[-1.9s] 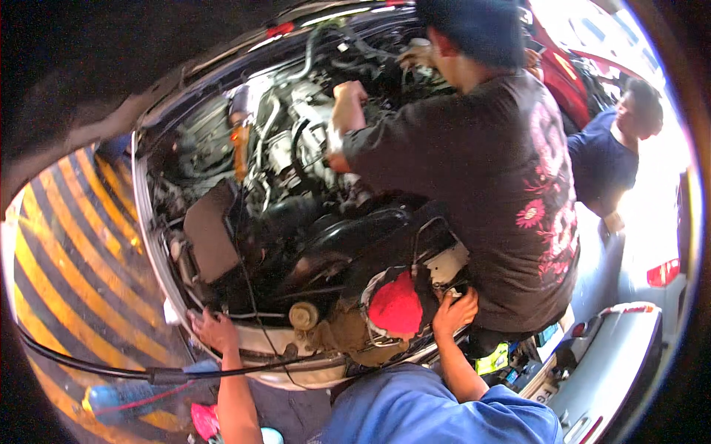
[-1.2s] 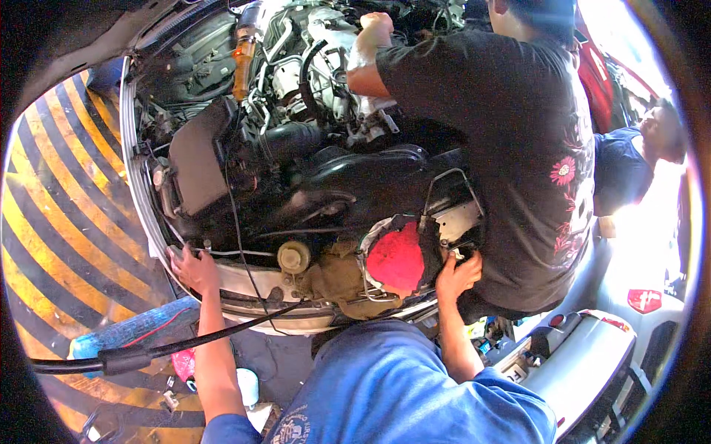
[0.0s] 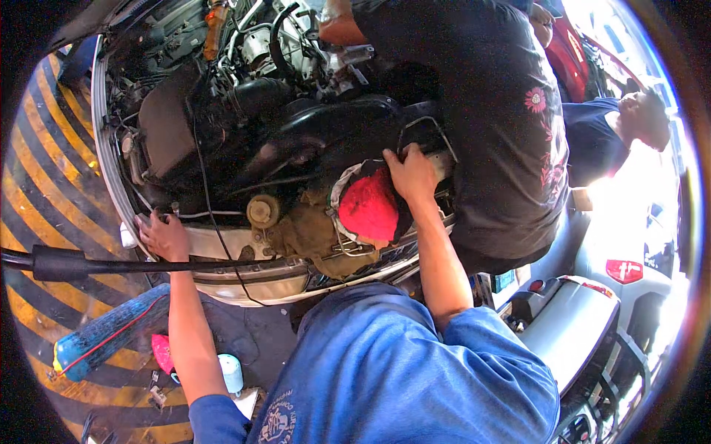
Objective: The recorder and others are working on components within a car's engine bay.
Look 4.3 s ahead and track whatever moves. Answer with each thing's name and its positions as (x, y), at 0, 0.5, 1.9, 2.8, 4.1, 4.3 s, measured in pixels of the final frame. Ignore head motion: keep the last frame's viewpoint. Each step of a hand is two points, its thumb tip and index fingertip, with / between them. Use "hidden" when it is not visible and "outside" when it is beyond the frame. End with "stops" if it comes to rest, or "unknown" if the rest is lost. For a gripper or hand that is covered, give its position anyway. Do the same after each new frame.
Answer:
red and black cleaning rag: (371, 205) (371, 205) (371, 205) (372, 187) (438, 298) (415, 235)
bent metal fuel pipe: (415, 189) (402, 176) (435, 209) (486, 279) (422, 307) (413, 278)
left hand: (166, 217)/(154, 211) (165, 218)/(153, 211) (163, 212)/(150, 210) (379, 220)/(377, 206) (404, 313)/(419, 276) (389, 242)/(384, 233)
right hand: (393, 154)/(408, 157) (396, 160)/(405, 159) (456, 196)/(449, 216) (514, 301)/(498, 308) (443, 314)/(436, 314) (390, 275)/(401, 285)

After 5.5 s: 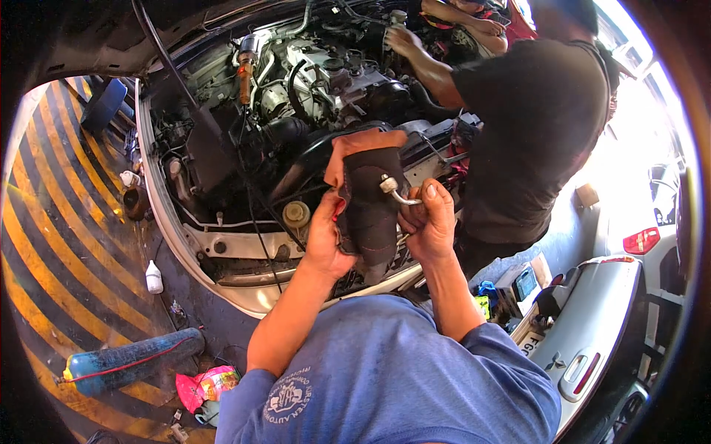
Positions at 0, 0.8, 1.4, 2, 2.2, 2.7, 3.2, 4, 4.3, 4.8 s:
red and black cleaning rag: (367, 200) (347, 177) (382, 221) (360, 194) (352, 198) (312, 198) (369, 233) (385, 230) (377, 214) (359, 227)
bent metal fuel pipe: (404, 199) (441, 186) (418, 210) (364, 211) (358, 214) (397, 181) hidden hidden hidden hidden
left hand: (324, 186)/(362, 179) (309, 156)/(324, 147) (344, 192)/(381, 188) (369, 198)/(381, 198) (361, 204)/(371, 206) (317, 201)/(329, 190) (370, 208)/(371, 204) (368, 188)/(374, 171) (369, 183)/(370, 185) (351, 192)/(360, 187)
right hand: (429, 186)/(425, 206) (467, 176)/(457, 205) (502, 188)/(488, 209) (369, 235)/(385, 214) (365, 230)/(376, 216) (406, 192)/(396, 195) (393, 227)/(378, 236) (417, 197)/(392, 201) (383, 216)/(382, 190) (370, 219)/(368, 216)

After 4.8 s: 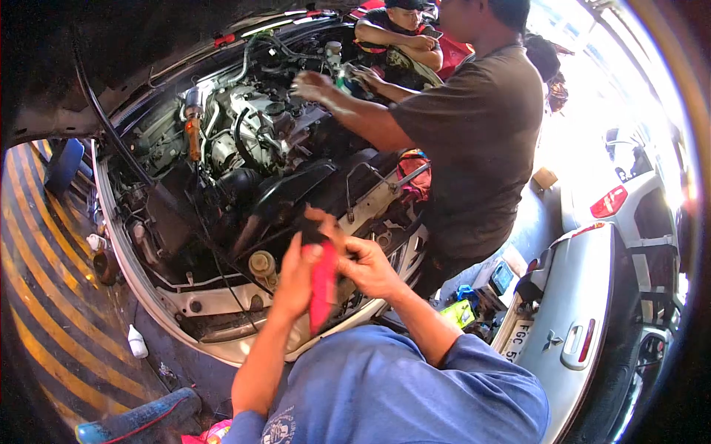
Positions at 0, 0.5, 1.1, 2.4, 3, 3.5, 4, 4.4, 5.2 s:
red and black cleaning rag: (321, 269) (279, 264) (315, 272) (301, 324) (302, 320) (325, 306) (313, 292) (311, 287) (309, 279)
bent metal fuel pipe: hidden (328, 254) hidden (338, 227) (330, 214) (327, 217) (367, 219) stops
olive-brown rag: (335, 286) (335, 286) (335, 286) (335, 286) (335, 286) (335, 286) (338, 256) (339, 260) (342, 248)
left hand: (307, 237)/(315, 230) (268, 229)/(284, 216) (302, 239)/(315, 228) (299, 307)/(288, 293) (302, 303)/(293, 294) (330, 292)/(319, 275) (323, 271)/(317, 250) (322, 262)/(319, 241) (306, 261)/(299, 243)
right hand: (330, 259)/(327, 256) (331, 260)/(338, 264) (336, 269)/(337, 271) (339, 233)/(355, 235) (326, 223)/(338, 223) (334, 238)/(334, 226) (361, 245)/(361, 238) (347, 252)/(354, 250) (385, 240)/(393, 233)

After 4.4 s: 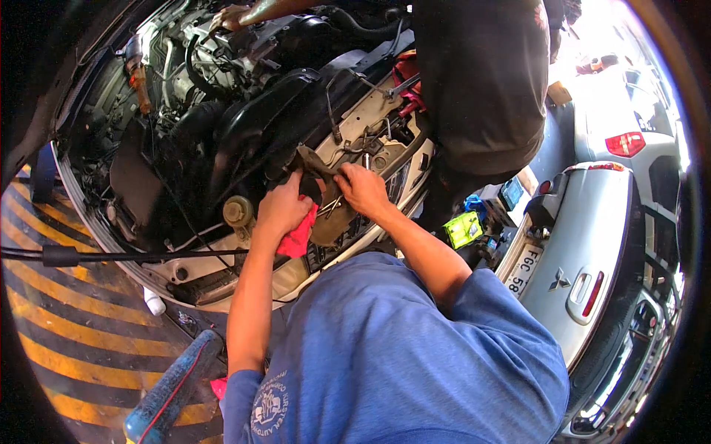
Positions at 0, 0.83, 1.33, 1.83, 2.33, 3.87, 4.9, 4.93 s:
red and black cleaning rag: (298, 228) (293, 221) (297, 223) (305, 225) (317, 230) (310, 213) (264, 184) (269, 183)
metal flange gasket: (378, 161) (383, 151) (387, 155) (367, 175) (337, 176) (276, 169) (295, 193) (298, 191)
olive-brown rag: (327, 194) (297, 173) stops
left hand: (307, 197)/(302, 170) (287, 201)/(276, 179) (292, 201)/(285, 186) (300, 198)/(298, 185) (312, 205)/(306, 195) (270, 174)/(289, 164) (241, 162)/(260, 160) (245, 162)/(263, 160)
right hand: (337, 179)/(345, 174) (383, 158)/(393, 149) (391, 160)/(393, 153) (374, 168)/(370, 165) (351, 157)/(348, 157) (290, 175)/(290, 178) (313, 204)/(316, 209) (315, 203)/(316, 208)

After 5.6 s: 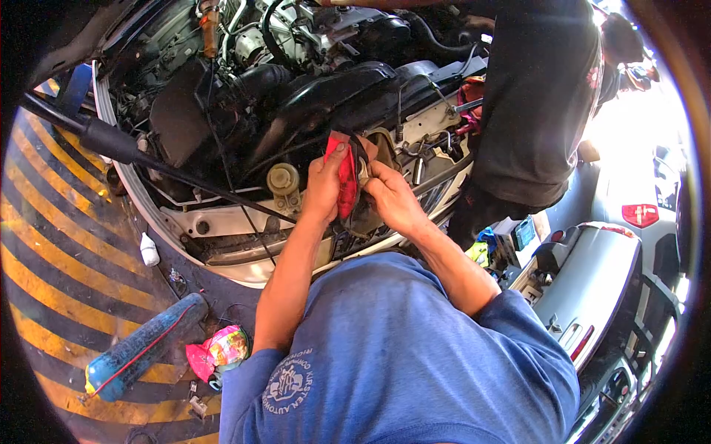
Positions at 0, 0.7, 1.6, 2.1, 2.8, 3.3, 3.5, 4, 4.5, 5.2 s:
red and black cleaning rag: (345, 175) (341, 164) (348, 160) (349, 176) (342, 226) (329, 211) (334, 211) (332, 208) (386, 196) (385, 188)
metal flange gasket: (362, 169) (361, 164) (368, 162) (375, 155) (363, 211) (409, 181) (377, 183) (375, 181) hidden hidden
left hand: (341, 146)/(355, 151) (347, 156)/(348, 152) (353, 157)/(354, 155) (354, 167)/(356, 166) (351, 222)/(350, 218) (335, 207)/(335, 204) (340, 204)/(339, 201) (337, 206)/(336, 200) (384, 199)/(388, 169) (383, 189)/(388, 152)
right hand: (367, 179)/(362, 182) (357, 183)/(351, 185) (367, 181)/(365, 189) (382, 161)/(382, 166) (368, 211)/(371, 215) (419, 181)/(418, 186) (392, 179)/(393, 180) (427, 164)/(430, 162) (426, 168)/(430, 161) (422, 167)/(429, 168)

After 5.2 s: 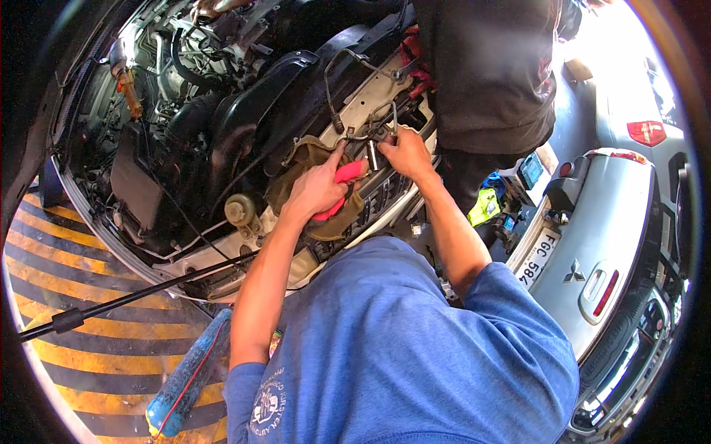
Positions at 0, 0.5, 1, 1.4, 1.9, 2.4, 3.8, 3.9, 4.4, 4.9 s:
red and black cleaning rag: (344, 183) (345, 196) (376, 196) (374, 193) (372, 192) (367, 193) (335, 191) (322, 196) (314, 211) (304, 213)
small dark metal gasket: (383, 138) (383, 139) (384, 144) (387, 152) (385, 138) (388, 145) (345, 166) (332, 168) (331, 181) (308, 173)
left hand: (341, 186)/(339, 142) (342, 205)/(345, 177) (365, 202)/(379, 188) (361, 200)/(374, 183) (358, 202)/(370, 180) (356, 203)/(363, 181) (335, 182)/(338, 174) (323, 182)/(325, 172) (316, 209)/(310, 207) (303, 207)/(297, 206)
right hand: (383, 145)/(393, 143) (385, 147)/(386, 143) (385, 147)/(385, 147) (391, 154)/(391, 155) (390, 141)/(386, 145) (391, 138)/(385, 146) (348, 170)/(340, 172) (338, 177)/(335, 181) (334, 179)/(337, 184) (311, 164)/(307, 168)

